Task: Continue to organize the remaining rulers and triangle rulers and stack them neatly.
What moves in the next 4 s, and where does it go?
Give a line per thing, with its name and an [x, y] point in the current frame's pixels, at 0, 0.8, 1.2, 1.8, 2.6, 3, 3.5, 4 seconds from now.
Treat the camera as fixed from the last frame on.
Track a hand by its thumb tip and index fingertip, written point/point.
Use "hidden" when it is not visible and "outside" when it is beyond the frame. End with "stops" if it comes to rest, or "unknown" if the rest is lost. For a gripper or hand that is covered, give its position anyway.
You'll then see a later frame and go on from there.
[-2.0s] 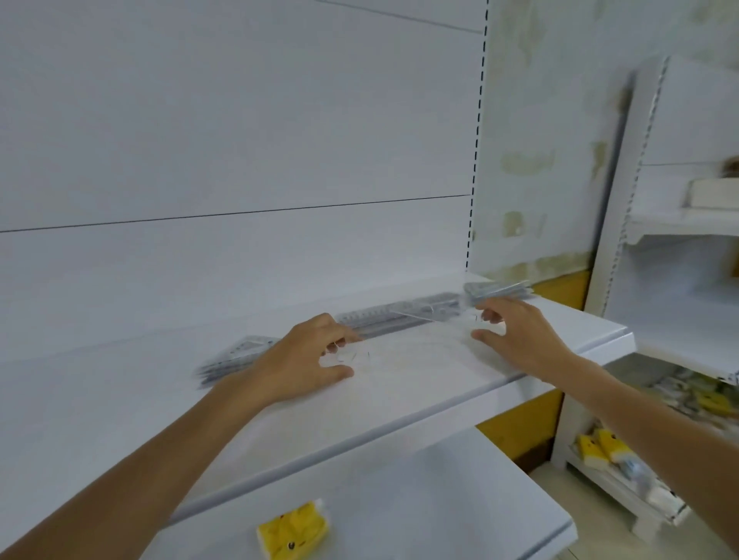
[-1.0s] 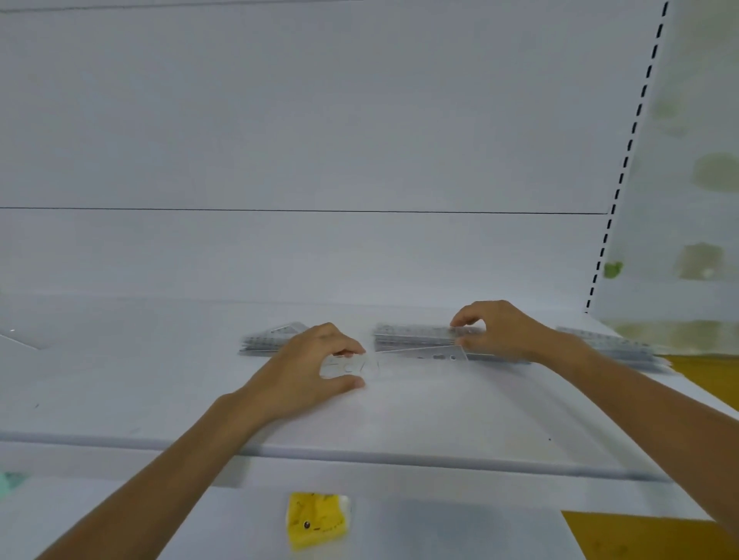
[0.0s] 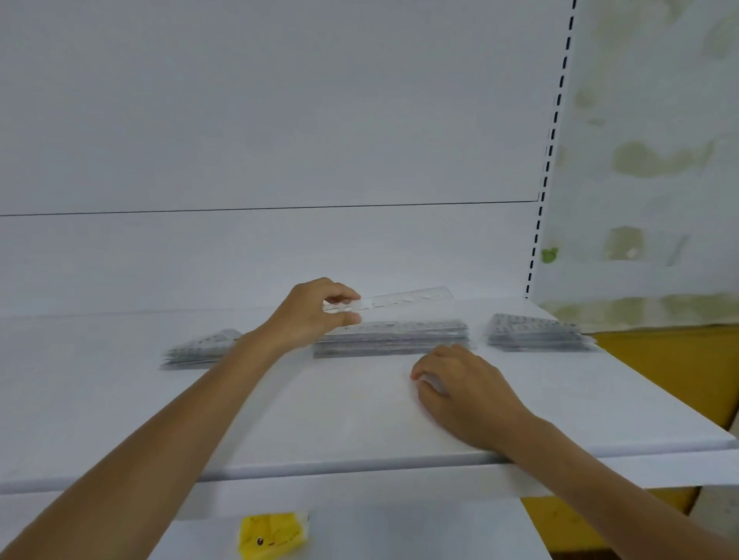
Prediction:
clear straight ruler: [387, 300] [390, 325] hidden hidden hidden hidden hidden hidden
left hand: [359, 317]/[359, 297] [322, 321]/[324, 307] [10, 376]/[16, 374] outside outside outside outside outside
right hand: [418, 369]/[406, 366] [421, 371]/[416, 374] [214, 332]/[206, 323] outside outside outside outside outside

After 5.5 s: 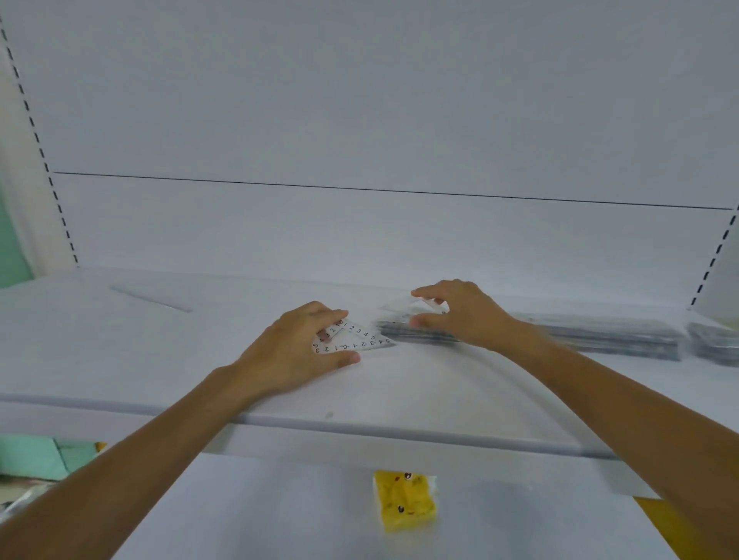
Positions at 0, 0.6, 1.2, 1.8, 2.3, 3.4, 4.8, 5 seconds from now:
clear straight ruler: [151, 298] [151, 298] [151, 298] [151, 298] [151, 298] [154, 301] [310, 355] [433, 353]
triangle ruler with black numbers: [350, 337] [335, 333] [429, 262] [430, 316] [426, 316] hidden hidden hidden
left hand: [361, 350]/[352, 305] [347, 347]/[344, 304] [435, 273]/[425, 251] [439, 325]/[426, 299] [421, 302]/[414, 291] [77, 310]/[93, 306] [210, 355]/[237, 334] [349, 360]/[363, 348]
right hand: [406, 318]/[409, 289] [422, 318]/[420, 283] [448, 358]/[443, 357] [450, 354]/[442, 348] [450, 358]/[445, 354] [176, 303]/[182, 310] [309, 382]/[325, 358] [454, 382]/[459, 363]

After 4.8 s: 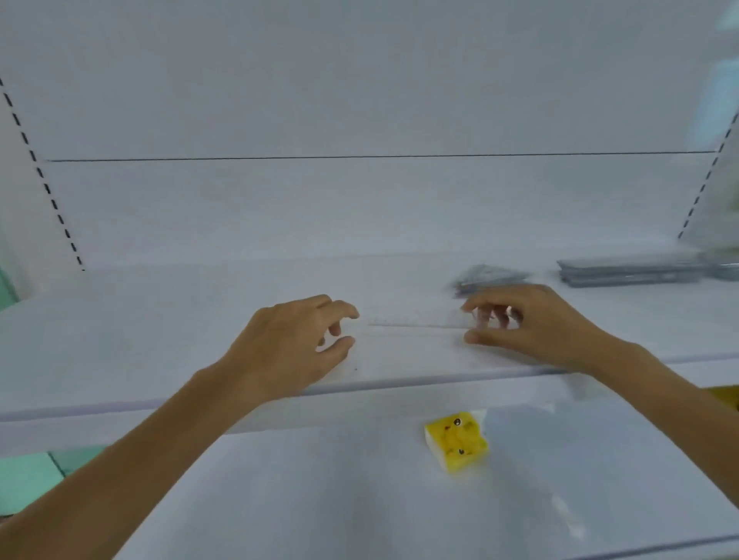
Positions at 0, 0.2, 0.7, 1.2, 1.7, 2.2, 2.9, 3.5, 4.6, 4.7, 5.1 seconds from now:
clear straight ruler: [433, 318] [549, 300] [694, 244] [664, 257] [655, 258] hidden hidden hidden hidden hidden hidden
left hand: [358, 329]/[368, 306] [488, 315]/[487, 303] [633, 290]/[612, 287] [616, 302]/[602, 295] [613, 300]/[599, 297] [503, 287]/[499, 285] [497, 274]/[460, 247] [493, 293]/[470, 277] [488, 286]/[471, 266] [488, 288]/[471, 263] [481, 293]/[471, 265]
right hand: [466, 338]/[460, 317] [569, 322]/[566, 306] [691, 259]/[679, 241] [655, 263]/[638, 249] [651, 266]/[634, 252] [571, 256]/[560, 232] [500, 297]/[488, 240] [495, 296]/[465, 254] [484, 299]/[460, 269] stops

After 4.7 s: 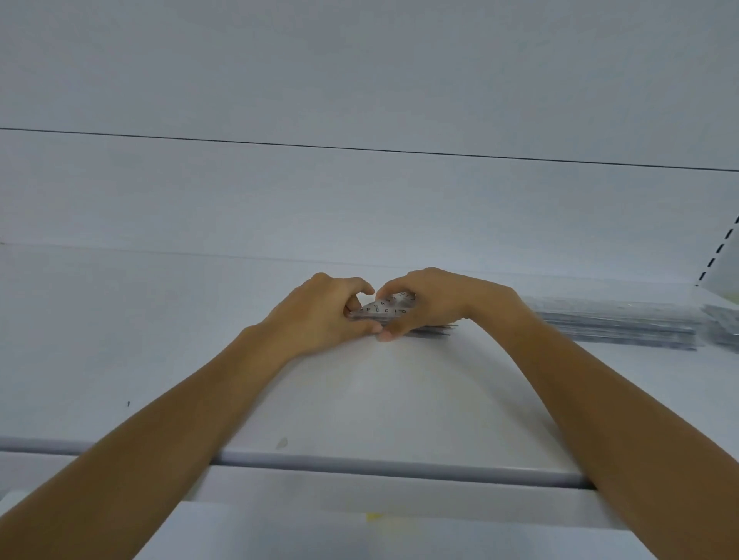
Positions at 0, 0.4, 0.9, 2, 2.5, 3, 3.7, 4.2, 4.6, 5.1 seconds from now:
left hand: [382, 323]/[377, 287] [375, 327]/[376, 290] [375, 335]/[369, 294] [378, 310]/[367, 307] [360, 326]/[366, 292] [377, 334]/[370, 297] [357, 318]/[343, 322] [357, 319]/[344, 317] [360, 324]/[346, 318] [365, 316]/[349, 308]
right hand: [374, 337]/[371, 302] [375, 335]/[371, 298] [416, 313]/[414, 249] [414, 316]/[412, 293] [417, 325]/[412, 300] [409, 335]/[412, 280] [403, 336]/[380, 298] [406, 339]/[380, 306] [416, 347]/[384, 282] [444, 338]/[437, 312]

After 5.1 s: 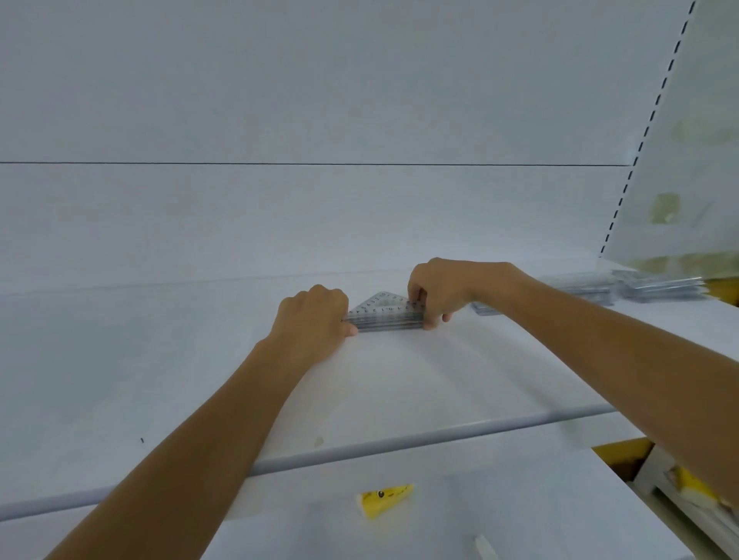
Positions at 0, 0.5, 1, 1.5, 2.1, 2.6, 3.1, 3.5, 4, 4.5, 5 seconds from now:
stack of triangle rulers: [387, 313] [384, 314] [423, 310] stops
stack of straight rulers: [560, 291] [560, 291] [560, 291] [560, 291] [571, 295] [574, 298] [562, 300] [565, 300] [571, 298] [563, 296] [562, 299]
left hand: [355, 318]/[336, 313] [363, 320]/[337, 315] [404, 296]/[371, 257] [534, 310]/[503, 258] [525, 315]/[509, 291] [527, 318]/[507, 301] [511, 319]/[487, 290] [530, 316]/[505, 291] [520, 312]/[506, 295] [523, 248]/[480, 247] [513, 257]/[466, 271]
right hand: [428, 326]/[415, 306] [392, 336]/[357, 291] [446, 299]/[426, 258] [587, 299]/[551, 258] [593, 312]/[556, 279] [603, 314]/[569, 290] [596, 315]/[596, 292] [598, 314]/[559, 285] [592, 309]/[617, 280] [634, 242]/[608, 265] [648, 255]/[607, 281]

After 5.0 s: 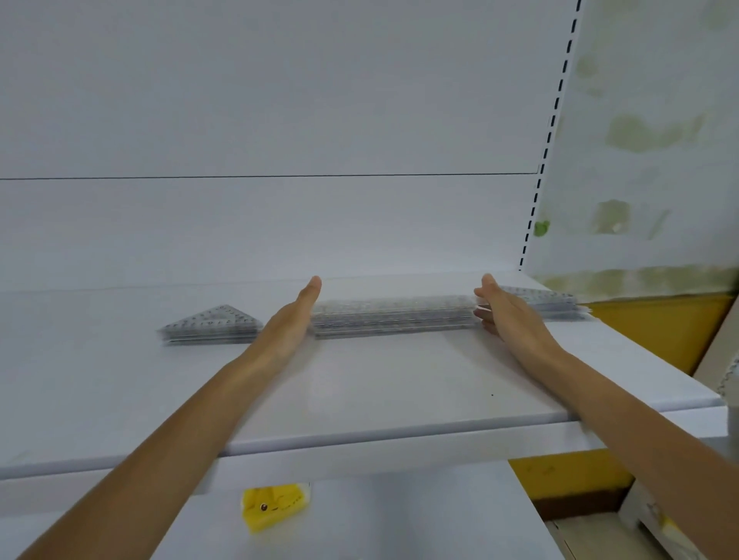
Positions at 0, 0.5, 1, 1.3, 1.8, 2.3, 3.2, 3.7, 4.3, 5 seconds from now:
left hand: [317, 273]/[309, 285] [320, 279]/[318, 288] [319, 299]/[322, 316] [325, 298]/[338, 305] [327, 295]/[319, 319] [342, 313]/[301, 285] [331, 328]/[330, 299] [337, 335]/[331, 306] [345, 337]/[332, 308] [334, 330]/[327, 310]
right hand: [482, 272]/[468, 297] [463, 271]/[449, 287] [477, 281]/[463, 307] [469, 288]/[476, 310] [472, 276]/[447, 311] [468, 286]/[465, 305] [441, 330]/[432, 301] [439, 332]/[428, 302] [440, 335]/[423, 298] [425, 334]/[411, 298]

